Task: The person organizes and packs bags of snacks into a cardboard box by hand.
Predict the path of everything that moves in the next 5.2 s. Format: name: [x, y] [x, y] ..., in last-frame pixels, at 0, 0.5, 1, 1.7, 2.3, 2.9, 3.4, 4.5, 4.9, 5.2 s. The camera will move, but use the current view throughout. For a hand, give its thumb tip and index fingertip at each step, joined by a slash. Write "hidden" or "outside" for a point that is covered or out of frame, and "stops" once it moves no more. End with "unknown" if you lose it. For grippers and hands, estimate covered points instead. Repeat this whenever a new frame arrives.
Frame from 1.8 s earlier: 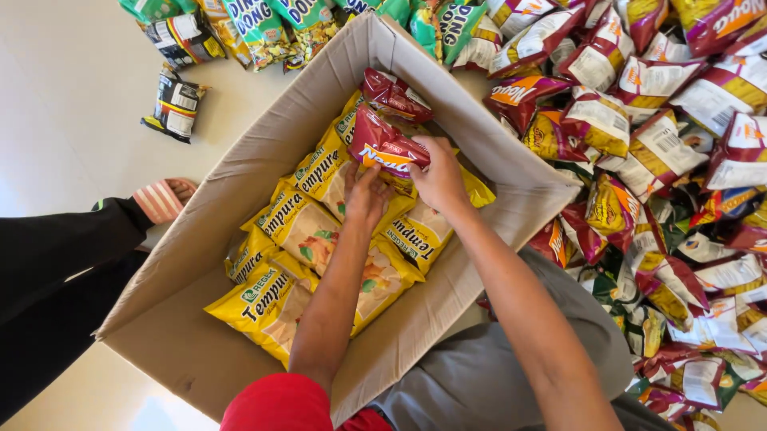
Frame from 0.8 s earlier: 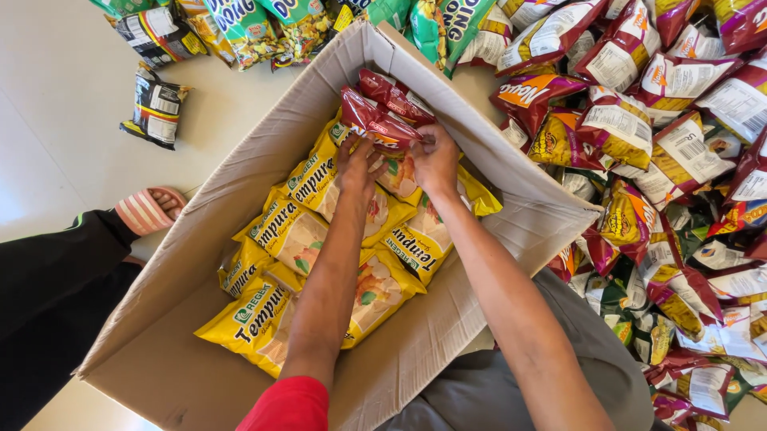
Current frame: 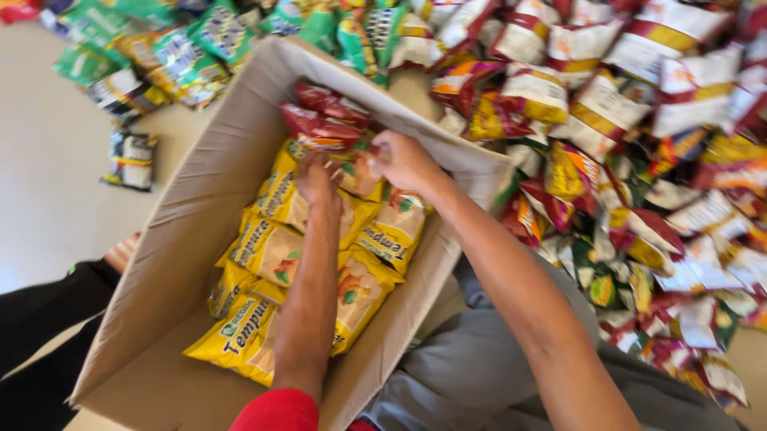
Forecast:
maroon Nova snack bag: hidden hidden [559, 164] [559, 164] [572, 180] [756, 235] [726, 266] [700, 325] [680, 318] [668, 325]
left hand: [321, 155]/[318, 150] [599, 195]/[596, 181] [661, 213]/[642, 211] [518, 156]/[514, 159] [550, 177]/[544, 177] [751, 212]/[738, 216] [668, 255]/[664, 238] [655, 298]/[665, 281] [635, 269]/[637, 269] [642, 276]/[657, 270]
right hand: [371, 162]/[376, 144] [609, 200]/[616, 172] [629, 232]/[624, 225] [574, 200]/[574, 196] [583, 210]/[580, 210] [742, 283]/[728, 276] [738, 313]/[749, 306] [753, 351]/[755, 334] [744, 348]/[740, 329] [710, 347]/[736, 318]

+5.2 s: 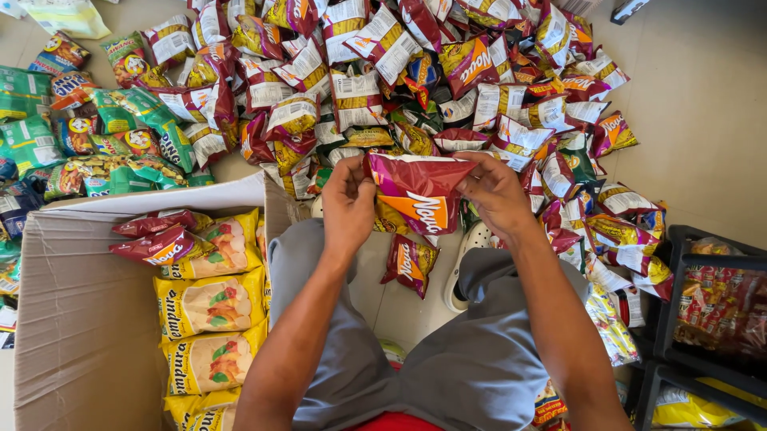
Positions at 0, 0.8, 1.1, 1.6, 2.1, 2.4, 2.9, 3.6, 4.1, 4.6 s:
maroon Nova snack bag: [416, 193] [404, 193] [408, 200] [418, 202] [394, 194] [397, 185] [383, 178] [159, 281] [168, 293] [186, 291]
left hand: [368, 177]/[371, 167] [350, 168]/[360, 172] [349, 165]/[359, 178] [354, 161]/[372, 179] [323, 156]/[338, 181] [317, 155]/[339, 176] [295, 148]/[315, 153] [148, 315]/[132, 297] [168, 315]/[166, 309] [193, 308]/[196, 302]
right hand: [459, 185]/[457, 155] [456, 172]/[453, 157] [464, 174]/[447, 160] [467, 156]/[455, 158] [448, 178]/[442, 169] [451, 169]/[453, 164] [433, 157]/[433, 155] [170, 283]/[162, 260] [173, 286]/[163, 281] [189, 282]/[170, 279]

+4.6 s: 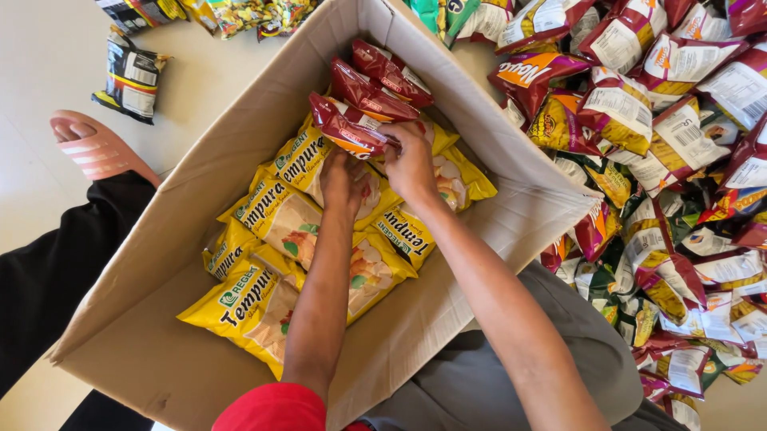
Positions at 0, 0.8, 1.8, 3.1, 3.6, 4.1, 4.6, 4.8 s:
maroon Nova snack bag: [352, 128] [350, 125] [334, 121] [335, 60] stops
maroon Nova snack bag: [517, 295] [517, 295] [517, 295] [517, 295] [517, 295] [535, 253] [535, 263] [526, 266]
left hand: [342, 151]/[343, 142] [335, 116]/[321, 119] [322, 112]/[313, 123] outside [671, 261]/[652, 253] [522, 237]/[497, 223] [501, 246]/[489, 233] [517, 250]/[508, 244]
right hand: [391, 147]/[382, 126] [380, 157]/[393, 123] [386, 153]/[406, 120] outside [665, 267]/[648, 261] [541, 259]/[535, 268] [539, 268]/[531, 265] [529, 270]/[516, 271]

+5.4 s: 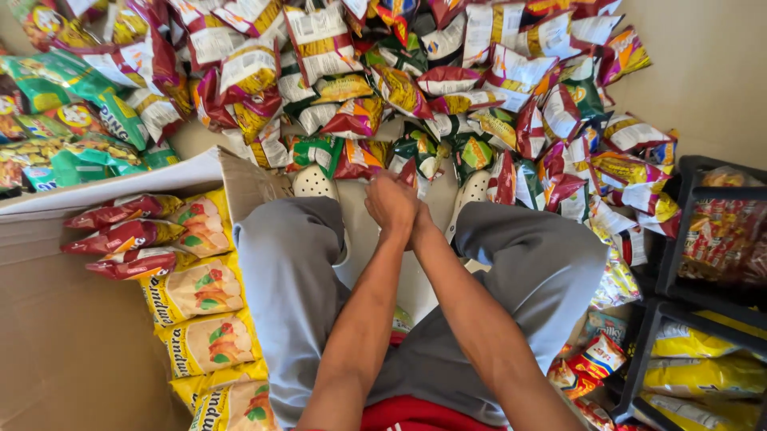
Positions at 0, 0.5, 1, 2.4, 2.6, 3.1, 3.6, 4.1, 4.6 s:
maroon Nova snack bag: [405, 176] [405, 105] [421, 121] [399, 186] [396, 192] [408, 202] [447, 206] [427, 180] [364, 148]
left hand: [401, 180]/[396, 178] [356, 115]/[350, 109] [363, 142]/[362, 149] [355, 168]/[352, 154] [354, 172]/[347, 164] [342, 152]/[341, 151] [397, 204]/[385, 207] [374, 174]/[373, 180] [303, 160]/[313, 159]
right hand: [405, 190]/[387, 190] [453, 109]/[429, 108] [479, 124]/[465, 116] [469, 141]/[467, 120] [482, 140]/[473, 129] [487, 132]/[474, 131] [511, 114]/[495, 111] [508, 117]/[495, 114] [434, 154]/[425, 152]

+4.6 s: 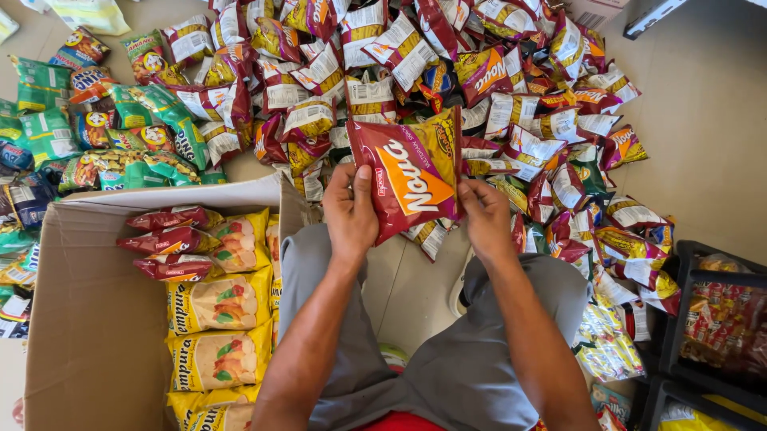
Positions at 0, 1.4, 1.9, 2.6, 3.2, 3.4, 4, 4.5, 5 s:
maroon Nova snack bag: [176, 268] [176, 268] [176, 268] [176, 268] [176, 268] [176, 268] [176, 268] [176, 268] [178, 294]
maroon Nova snack bag: [407, 171] [413, 230] [329, 178] [229, 278] [277, 259] [267, 256] [246, 306] [218, 299] [216, 306]
left hand: [365, 170]/[370, 172] [381, 241]/[380, 226] [253, 265]/[203, 177] [187, 311]/[168, 285] [251, 285]/[256, 282] [242, 285]/[248, 279] [221, 330]/[225, 321] [192, 320]/[194, 319] [173, 329]/[186, 330]
right hand: [459, 191]/[451, 190] [428, 262]/[419, 191] [325, 217]/[328, 174] [194, 272]/[197, 264] [242, 256]/[242, 253] [240, 267]/[243, 262] [225, 314]/[222, 308] [218, 306]/[218, 296] [207, 291]/[239, 273]

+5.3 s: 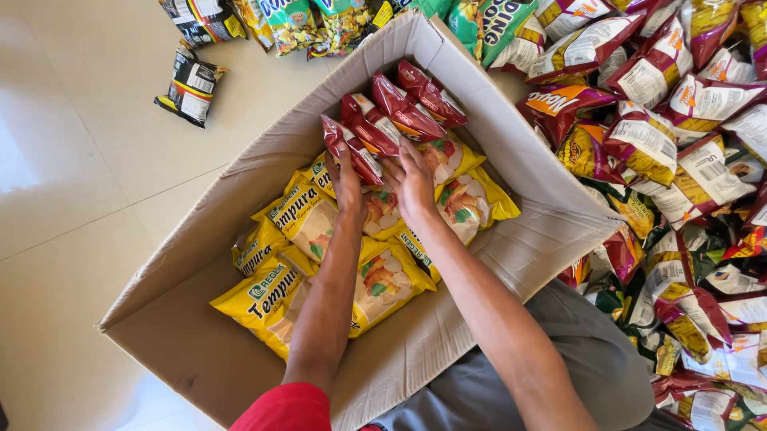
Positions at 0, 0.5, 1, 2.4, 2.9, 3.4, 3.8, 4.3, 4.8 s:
maroon Nova snack bag: [372, 126] [375, 129] [379, 126] [360, 90] stops
maroon Nova snack bag: [351, 151] [351, 151] [355, 143] [335, 108] stops
maroon Nova snack bag: hidden hidden hidden hidden [561, 232] [561, 232] [554, 214] [588, 238] outside
left hand: [342, 144]/[331, 144] [339, 143]/[328, 145] [338, 125]/[328, 152] [518, 216]/[483, 182] outside [603, 255]/[564, 241] [579, 221]/[554, 215] [621, 271]/[594, 251] outside
right hand: [406, 151]/[404, 137] [397, 159]/[401, 145] [408, 153]/[420, 143] [631, 234]/[619, 209] outside [605, 262]/[597, 256] [585, 239]/[572, 233] [612, 260]/[598, 261] outside

